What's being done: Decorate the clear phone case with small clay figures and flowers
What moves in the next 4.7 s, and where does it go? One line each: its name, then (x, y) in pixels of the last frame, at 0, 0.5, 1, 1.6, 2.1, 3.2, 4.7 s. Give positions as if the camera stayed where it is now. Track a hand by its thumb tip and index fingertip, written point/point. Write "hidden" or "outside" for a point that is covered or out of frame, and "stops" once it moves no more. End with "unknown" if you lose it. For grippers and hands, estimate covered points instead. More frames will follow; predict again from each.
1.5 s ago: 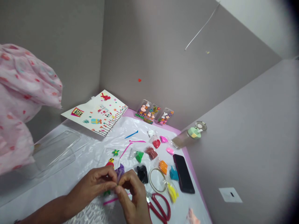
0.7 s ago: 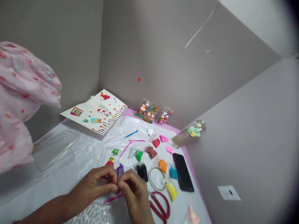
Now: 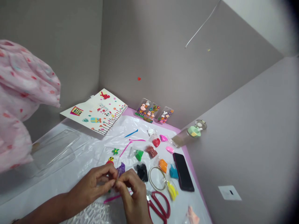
bag of purple clay: (121, 169) (121, 169) (119, 168) (118, 168) (120, 168) (122, 177) (120, 176)
left hand: (118, 181)/(113, 184) (117, 184)/(114, 184) (117, 178)/(115, 183) (118, 180)/(113, 185) (112, 178)/(110, 186) (111, 168)/(114, 172) (112, 174)/(115, 174)
right hand: (117, 180)/(116, 190) (118, 180)/(116, 191) (118, 179)/(117, 188) (119, 178)/(117, 186) (118, 182)/(115, 189) (117, 179)/(120, 167) (119, 178)/(117, 166)

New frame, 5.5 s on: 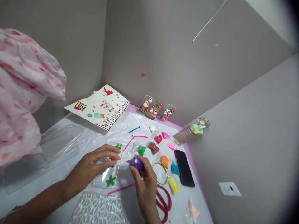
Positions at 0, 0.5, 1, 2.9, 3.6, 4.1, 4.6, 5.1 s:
bag of purple clay: (135, 164) (130, 166) (128, 167) (152, 156) stops
right hand: (133, 165)/(134, 157) (127, 169)/(127, 160) (125, 169)/(125, 161) (123, 169)/(118, 164) (137, 164)/(131, 174) (122, 169)/(123, 170) (119, 169)/(120, 170) (121, 167)/(121, 167)

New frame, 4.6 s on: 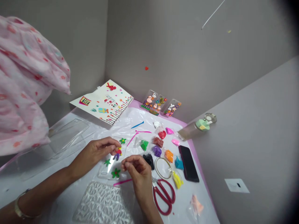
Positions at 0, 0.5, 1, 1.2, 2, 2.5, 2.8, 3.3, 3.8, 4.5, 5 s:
left hand: (117, 146)/(119, 148) (120, 152)/(123, 154) (121, 156)/(125, 158) (122, 157)/(125, 159) (122, 157)/(125, 159) (122, 160)/(125, 162) (123, 161)/(126, 161) (118, 155)/(121, 158) (110, 159)/(110, 164) (109, 157)/(107, 163) (109, 158)/(108, 163)
right hand: (123, 162)/(124, 162) (125, 160)/(125, 160) (124, 160)/(126, 159) (129, 157)/(127, 165) (124, 162)/(125, 163) (125, 160)/(125, 163) (125, 159)/(124, 157) (130, 156)/(126, 155) (130, 155)/(126, 159) (128, 157)/(125, 162) (128, 157)/(124, 161)

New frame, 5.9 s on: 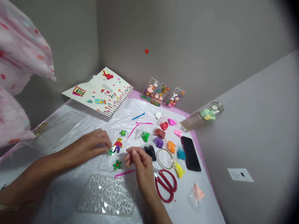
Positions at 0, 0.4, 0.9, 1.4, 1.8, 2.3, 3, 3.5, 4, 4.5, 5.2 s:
green clay flower: (111, 152) (122, 154) (125, 155) (124, 155) (124, 155) (123, 157) (123, 156) (123, 156) (123, 155) (124, 154) (122, 157)
left hand: (110, 147)/(110, 152) (118, 152)/(121, 153) (120, 153)/(122, 153) (120, 153)/(122, 155) (120, 150)/(125, 153) (121, 155)/(122, 157) (120, 153)/(122, 156) (119, 155)/(122, 155) (120, 155)/(121, 156) (122, 152)/(123, 153) (121, 154)/(122, 156)
right hand: (131, 148)/(126, 152) (123, 157)/(124, 150) (126, 154)/(126, 154) (124, 155)/(126, 154) (125, 156)/(125, 153) (125, 156)/(125, 152) (121, 161)/(126, 153) (120, 162)/(125, 153) (121, 160)/(124, 153) stops

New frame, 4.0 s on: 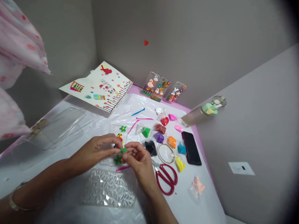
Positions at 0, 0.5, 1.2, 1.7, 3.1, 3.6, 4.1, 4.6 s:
left hand: (121, 149)/(121, 151) (122, 147)/(123, 148) (122, 149)/(122, 151) (122, 149)/(120, 152) (123, 149)/(123, 144) (124, 151)/(121, 149) (124, 150)/(123, 144) (124, 150)/(122, 144)

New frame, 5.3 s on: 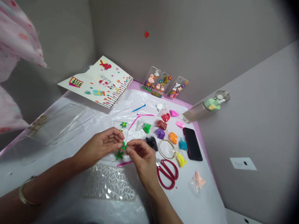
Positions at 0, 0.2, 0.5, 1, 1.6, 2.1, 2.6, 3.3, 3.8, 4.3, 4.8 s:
right hand: (125, 148)/(126, 146) (125, 148)/(126, 147) (125, 147)/(127, 146) (125, 147)/(126, 146) (127, 146)/(127, 146) (126, 147)/(127, 146) (126, 146)/(127, 146) (126, 145)/(127, 142) (124, 147)/(127, 145) (129, 143)/(127, 144) (124, 146)/(126, 146)

